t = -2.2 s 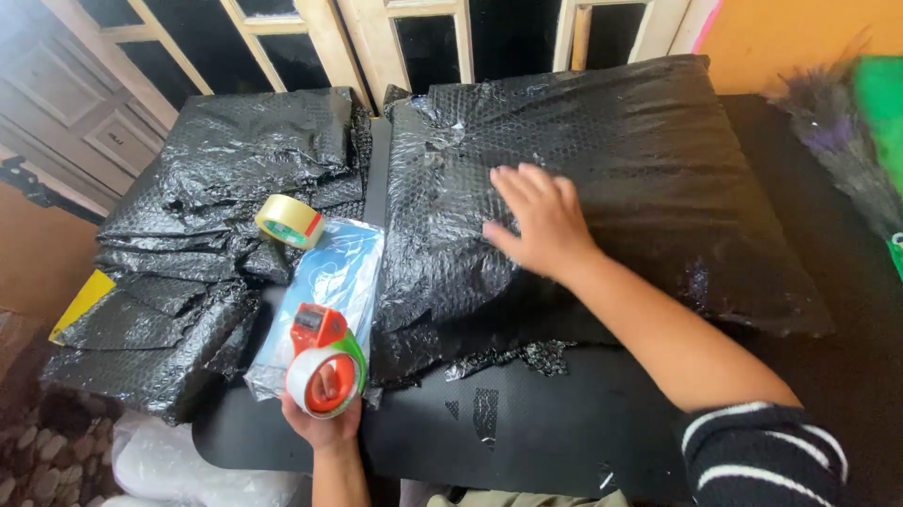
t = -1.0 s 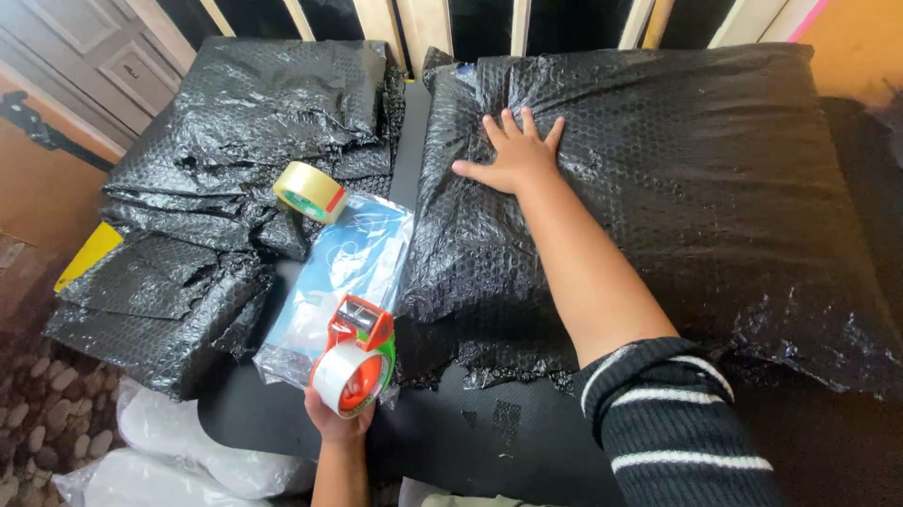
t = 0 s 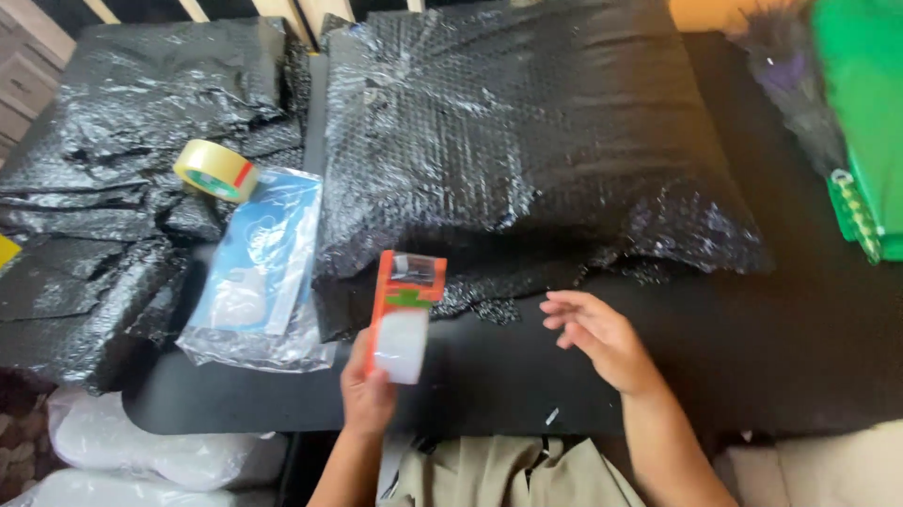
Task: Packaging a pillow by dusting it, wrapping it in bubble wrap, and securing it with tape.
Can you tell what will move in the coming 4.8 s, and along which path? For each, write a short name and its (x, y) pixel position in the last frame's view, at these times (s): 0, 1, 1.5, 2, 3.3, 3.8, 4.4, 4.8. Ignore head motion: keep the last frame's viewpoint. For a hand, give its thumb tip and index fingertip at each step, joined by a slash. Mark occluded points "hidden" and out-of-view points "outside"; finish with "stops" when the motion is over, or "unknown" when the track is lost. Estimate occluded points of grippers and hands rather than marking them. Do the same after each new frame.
orange and green tape dispenser: (405, 315) (506, 337) (506, 344) (511, 342) (515, 351) (513, 356) (511, 358) (504, 364)
strip of clear tape: hidden hidden hidden hidden (591, 303) (575, 304) (562, 307) (579, 323)
left hand: (382, 368)/(383, 329) (505, 400)/(484, 380) (508, 399)/(497, 386) (513, 411)/(483, 388) (505, 402)/(468, 398) (497, 400)/(465, 401) (491, 406)/(464, 406) (485, 408)/(464, 409)
right hand: (568, 325)/(551, 298) (544, 313)/(549, 318) (558, 332)/(566, 336) (558, 366)/(581, 377) (586, 286)/(616, 292) (560, 287)/(590, 294) (544, 294)/(564, 297) (564, 307)/(582, 307)

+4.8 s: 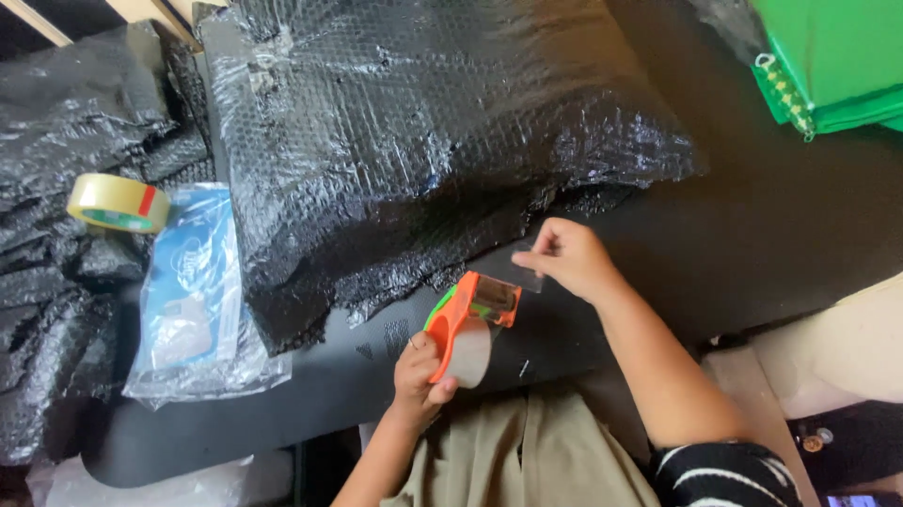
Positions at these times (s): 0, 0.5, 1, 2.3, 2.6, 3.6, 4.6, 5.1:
orange and green tape dispenser: (468, 328) (502, 325) (512, 289) (501, 297) (502, 299) (513, 307) (504, 311) (498, 315)
strip of clear tape: (529, 270) (717, 327) (725, 330) (739, 324) stops
strip of clear tape: hidden hidden hidden hidden hidden (571, 247) (637, 299) (690, 344)
left hand: (455, 377)/(439, 382) (475, 372)/(450, 376) (492, 335)/(471, 343) (507, 357)/(490, 352) (506, 356)/(491, 353) (516, 373)/(486, 359) (505, 371)/(496, 354) (500, 376)/(494, 357)
right hand: (518, 257)/(535, 252) (724, 314)/(737, 320) (729, 322)/(738, 319) (544, 281)/(548, 283) (552, 332)/(561, 340) (574, 238)/(588, 238) (636, 290)/(644, 283) (685, 343)/(691, 336)

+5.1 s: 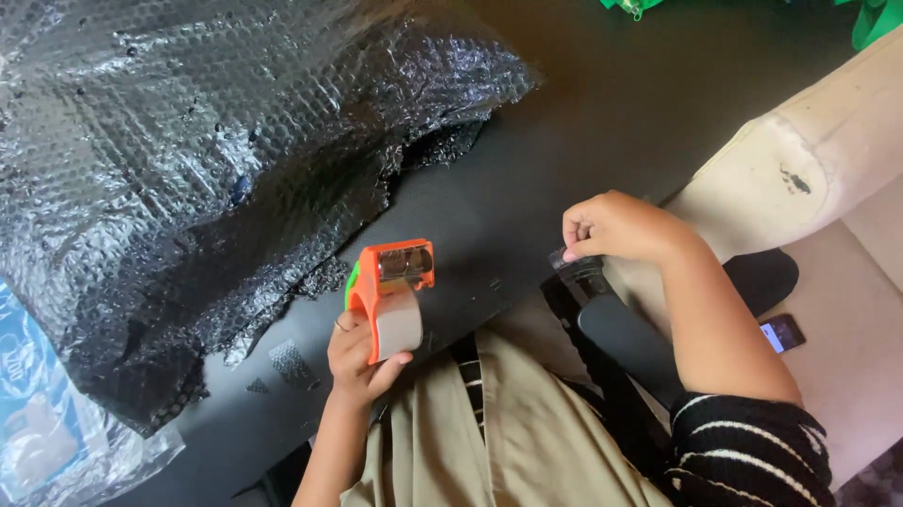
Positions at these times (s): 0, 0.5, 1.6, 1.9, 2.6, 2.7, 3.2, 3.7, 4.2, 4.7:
orange and green tape dispenser: (389, 297) (385, 297) (387, 291) (387, 286) (408, 296) (411, 296) (418, 297) (407, 298) stops
strip of clear tape: hidden hidden hidden hidden (463, 254) (466, 232) (447, 233) (449, 230) (544, 291) (532, 270)
left hand: (409, 358)/(399, 341) (406, 358)/(399, 339) (424, 343)/(405, 333) (423, 344)/(398, 342) (420, 366)/(387, 360) (422, 367)/(389, 361) (425, 361)/(391, 362) (409, 361)/(389, 363) (406, 365)/(394, 361) (407, 358)/(400, 356)
right hand: (572, 261)/(576, 252) (578, 249)/(583, 246) (410, 262)/(416, 265) (425, 305)/(432, 296) (477, 248)/(488, 249) (467, 229)/(484, 224) (425, 232)/(450, 226) (452, 230)/(467, 228) (542, 289)/(550, 282) (536, 275)/(548, 263)

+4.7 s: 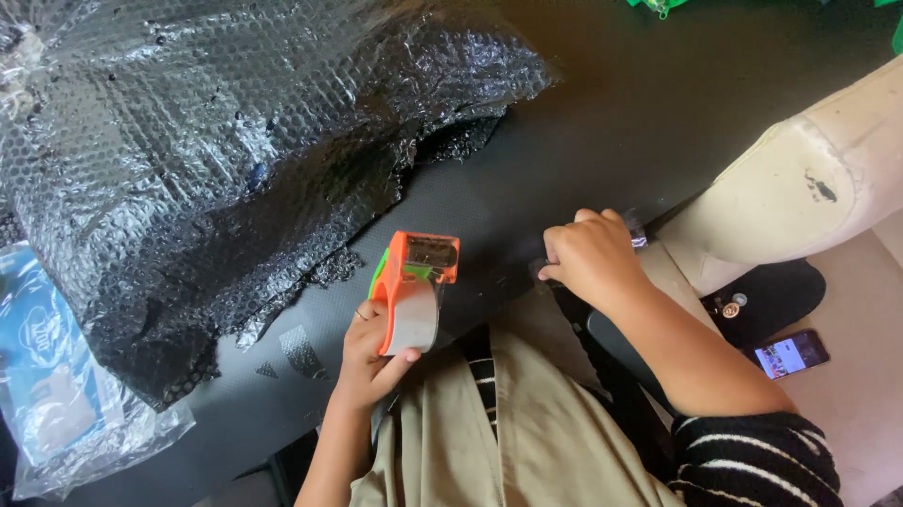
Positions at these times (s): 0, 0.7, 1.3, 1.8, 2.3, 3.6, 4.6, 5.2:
strip of clear tape: hidden hidden hidden (454, 319) (451, 220) (514, 310) hidden hidden
left hand: (416, 351)/(410, 349) (431, 350)/(409, 353) (441, 352)/(409, 352) (422, 350)/(393, 349) (415, 357)/(407, 357) (414, 364)/(409, 358) (433, 359)/(425, 346) (432, 359)/(422, 350)
right hand: (550, 276)/(562, 263) (436, 268)/(437, 258) (447, 296)/(472, 298) (503, 296)/(536, 299) (451, 210)/(482, 202) (512, 304)/(523, 300) (427, 276)/(437, 271) (430, 320)/(452, 313)

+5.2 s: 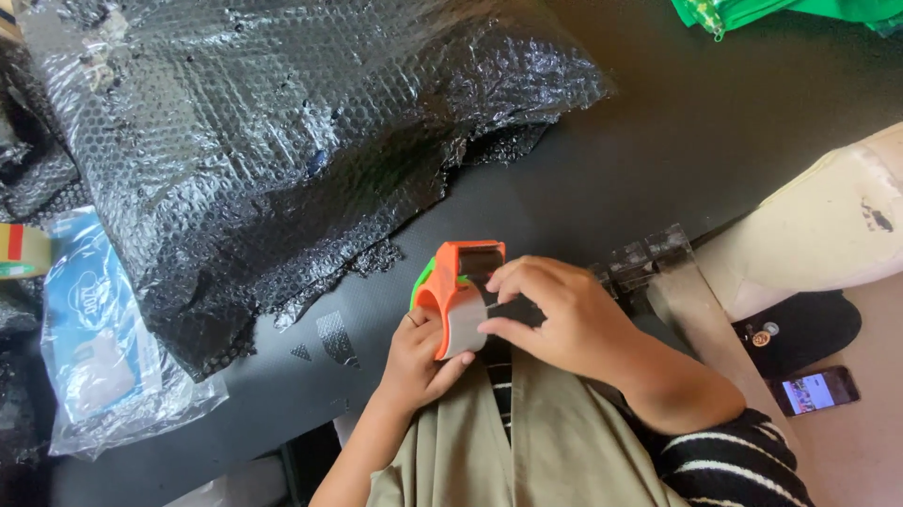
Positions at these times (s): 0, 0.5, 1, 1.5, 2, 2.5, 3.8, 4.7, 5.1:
orange and green tape dispenser: (457, 297) (458, 294) (456, 292) (462, 295) (422, 288) (427, 291) (434, 284) (447, 288) (445, 287)
strip of clear tape: hidden (501, 314) (506, 211) (494, 234) (510, 280) (510, 332) hidden (503, 319) (503, 319)
left hand: (473, 355)/(461, 346) (478, 362)/(460, 344) (461, 348)/(438, 347) (463, 352)/(441, 350) (422, 351)/(423, 351) (422, 347)/(418, 349) (461, 342)/(456, 316) (460, 354)/(447, 338) (461, 349)/(448, 339)
right hand: (483, 314)/(508, 308) (509, 307)/(539, 317) (493, 205)/(537, 197) (480, 229)/(505, 222) (506, 290)/(516, 275) (501, 326)/(518, 317) (446, 307)/(464, 305) (469, 201)/(486, 197) (440, 211)/(461, 202)

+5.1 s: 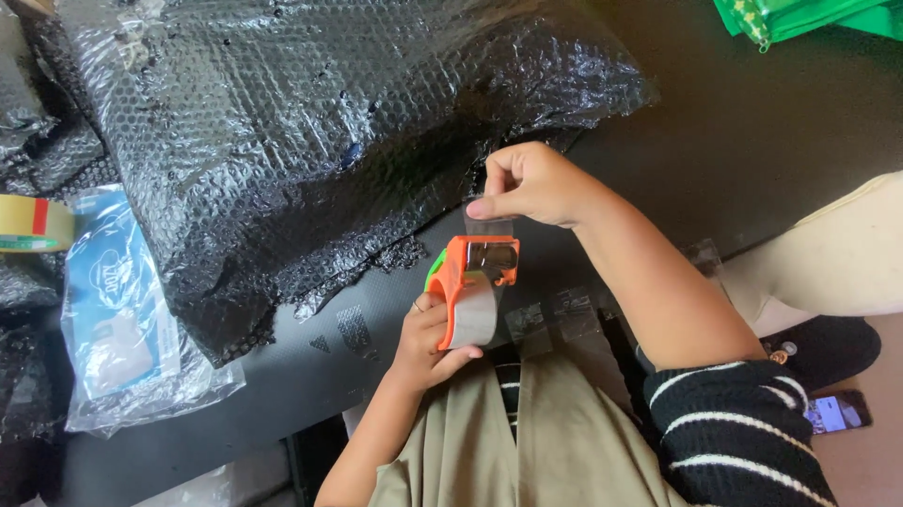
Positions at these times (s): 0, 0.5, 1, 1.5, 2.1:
orange and green tape dispenser: (470, 289) (475, 288) (479, 301) (270, 327) (90, 379)
strip of clear tape: (488, 218) (494, 225) (524, 198) (484, 352) (484, 341)
left hand: (483, 352)/(469, 340) (485, 349)/(463, 343) (498, 352)/(470, 343) (335, 393)/(315, 374) (152, 369)/(128, 403)
right hand: (471, 212)/(493, 204) (482, 225)/(504, 225) (513, 199)/(538, 200) (493, 350)/(499, 343) (481, 343)/(503, 317)

